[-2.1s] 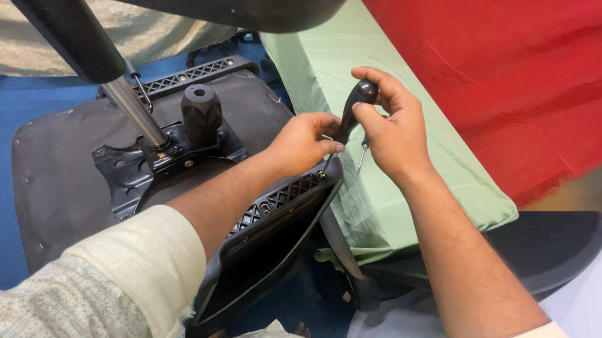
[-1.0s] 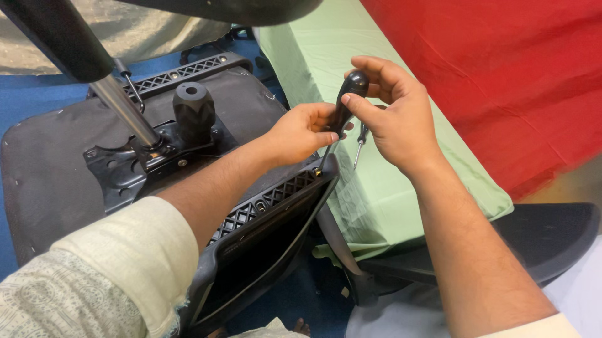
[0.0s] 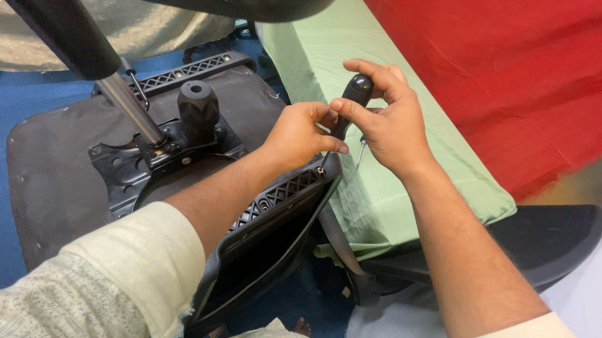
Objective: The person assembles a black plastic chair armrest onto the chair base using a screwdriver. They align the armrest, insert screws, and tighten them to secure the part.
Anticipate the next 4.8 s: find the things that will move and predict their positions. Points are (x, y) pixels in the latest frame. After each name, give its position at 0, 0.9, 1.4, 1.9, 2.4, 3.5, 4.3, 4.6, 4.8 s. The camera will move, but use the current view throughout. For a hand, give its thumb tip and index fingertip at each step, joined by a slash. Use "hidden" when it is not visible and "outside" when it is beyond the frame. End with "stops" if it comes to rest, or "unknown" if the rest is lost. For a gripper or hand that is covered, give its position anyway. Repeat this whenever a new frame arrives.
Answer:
large black-handled screwdriver: (347, 113) (369, 127) (368, 132) (346, 147) (338, 151) (234, 212) (199, 201) (192, 203) (187, 204)
brass-colored screw: (321, 171) hidden hidden (248, 179) (240, 176) stops
left hand: (340, 151)/(337, 129) (318, 174)/(318, 168) (304, 150)/(294, 151) (240, 189)/(239, 178) (209, 198)/(215, 186) (207, 251)/(214, 237) (221, 225)/(230, 222) stops
right hand: (335, 107)/(346, 69) (382, 104)/(396, 66) (381, 107)/(395, 70) (356, 116)/(366, 76) (352, 126)/(380, 82) (229, 186)/(262, 156) (192, 178)/(224, 145) (179, 177)/(211, 142) (173, 177)/(203, 143)

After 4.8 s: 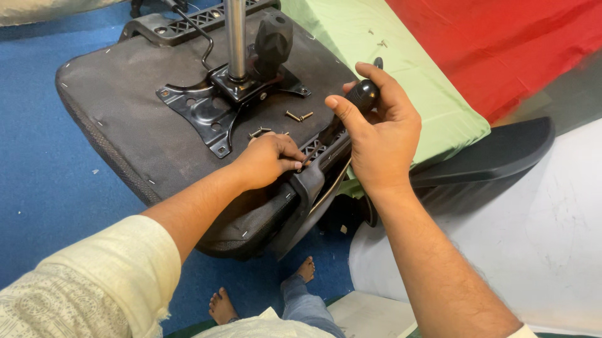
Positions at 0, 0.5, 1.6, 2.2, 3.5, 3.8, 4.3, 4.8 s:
large black-handled screwdriver: (337, 126) (334, 127) (335, 133) (327, 141) (329, 146) (326, 144) (331, 145) (324, 138)
left hand: (300, 167)/(306, 161) (301, 169)/(305, 165) (299, 175)/(304, 170) (301, 184)/(304, 176) (310, 181)/(308, 173) (312, 180)/(317, 157) (323, 163)/(330, 151) (320, 162)/(337, 142)
right hand: (330, 101)/(355, 69) (328, 107)/(351, 71) (345, 122)/(361, 77) (316, 133)/(326, 92) (332, 131)/(340, 108) (330, 137)/(349, 96) (328, 131)/(338, 105) (329, 134)/(327, 101)

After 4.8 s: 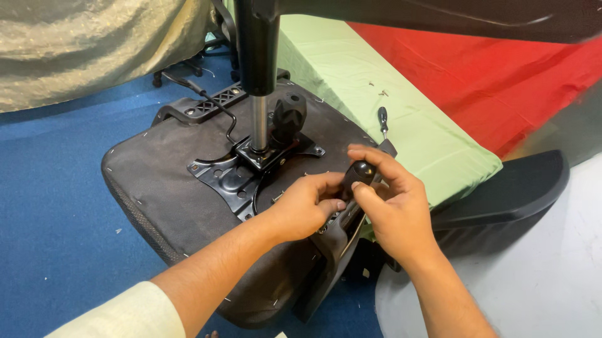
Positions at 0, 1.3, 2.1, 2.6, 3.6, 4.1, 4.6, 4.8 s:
large black-handled screwdriver: (350, 187) (351, 180) (355, 188) (358, 183) (366, 186) (369, 187) (367, 186) (363, 194)
left hand: (347, 207)/(360, 187) (351, 208)/(356, 183) (357, 214)/(354, 198) (351, 210)/(356, 190) (363, 224)/(347, 199) (360, 215)/(363, 192) (356, 208)/(367, 191) (353, 220)/(358, 199)
right hand: (357, 186)/(352, 157) (365, 175)/(351, 150) (362, 180)/(360, 156) (372, 178)/(358, 154) (359, 185)/(360, 154) (374, 174)/(373, 150) (382, 177)/(376, 149) (368, 180)/(371, 159)

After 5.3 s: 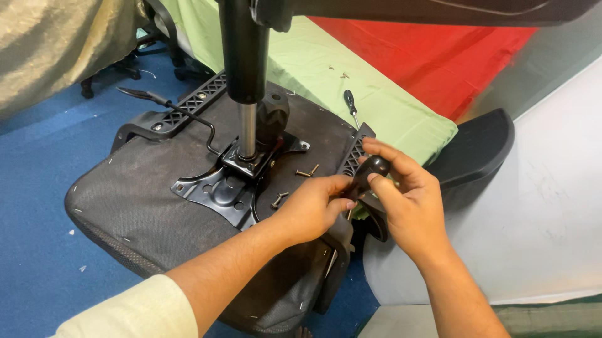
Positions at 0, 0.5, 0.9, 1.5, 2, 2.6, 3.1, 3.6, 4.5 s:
large black-handled screwdriver: (358, 184) (353, 184) (358, 192) (364, 186) (364, 194) (370, 189) (376, 193) (369, 189) (380, 173)
left hand: (354, 207)/(359, 194) (359, 214)/(349, 193) (358, 220)/(360, 201) (355, 206)/(359, 186) (364, 218)/(367, 198) (372, 215)/(369, 192) (376, 224)/(364, 200) (367, 219)/(368, 200) (366, 189)/(379, 166)
right hand: (371, 176)/(365, 147) (360, 176)/(364, 147) (360, 175)/(357, 160) (374, 180)/(368, 152) (378, 190)/(363, 162) (383, 184)/(371, 161) (384, 181)/(387, 150) (374, 167)/(376, 149) (272, 219)/(283, 148)

